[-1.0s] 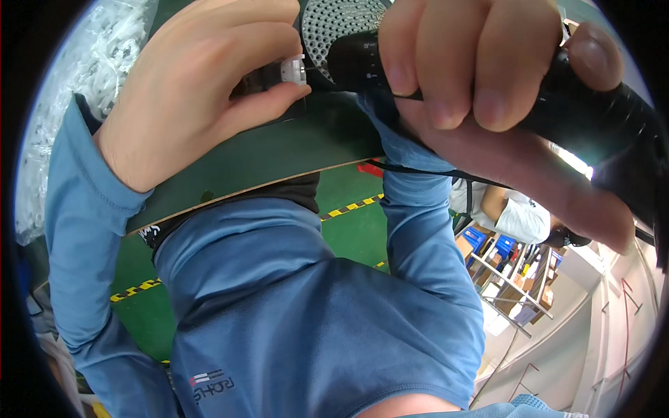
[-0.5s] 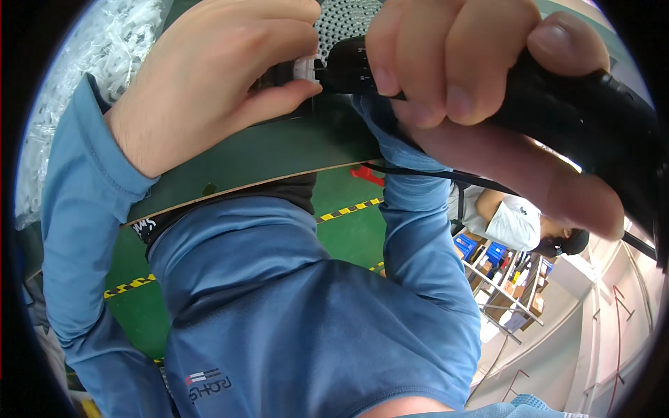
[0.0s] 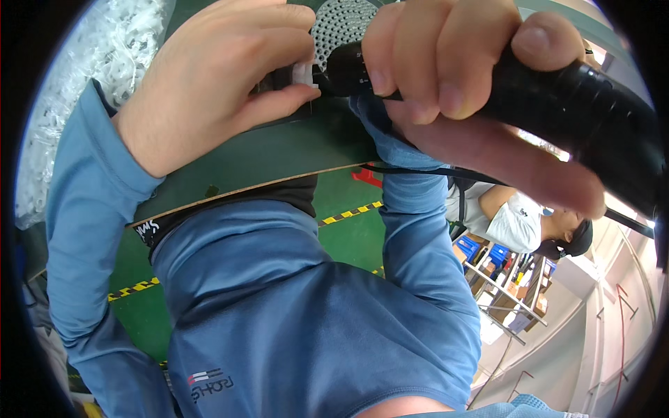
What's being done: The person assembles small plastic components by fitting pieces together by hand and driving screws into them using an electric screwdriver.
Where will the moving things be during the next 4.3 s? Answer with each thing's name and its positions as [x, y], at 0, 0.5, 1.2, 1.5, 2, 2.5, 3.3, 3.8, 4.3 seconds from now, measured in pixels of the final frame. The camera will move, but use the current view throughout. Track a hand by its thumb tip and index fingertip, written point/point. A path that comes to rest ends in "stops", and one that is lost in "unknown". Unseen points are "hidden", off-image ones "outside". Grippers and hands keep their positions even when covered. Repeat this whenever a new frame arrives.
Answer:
black electric screwdriver: [504, 89] [504, 3] [494, 6] [539, 26] [517, 80] [444, 67] [465, 60] [560, 84] [543, 28]
left hand: [289, 90]/[301, 58] [281, 90]/[289, 53] [282, 86]/[288, 48] [282, 82]/[289, 46] [293, 86]/[288, 58] [291, 87]/[275, 66] [283, 88]/[276, 65] outside unknown

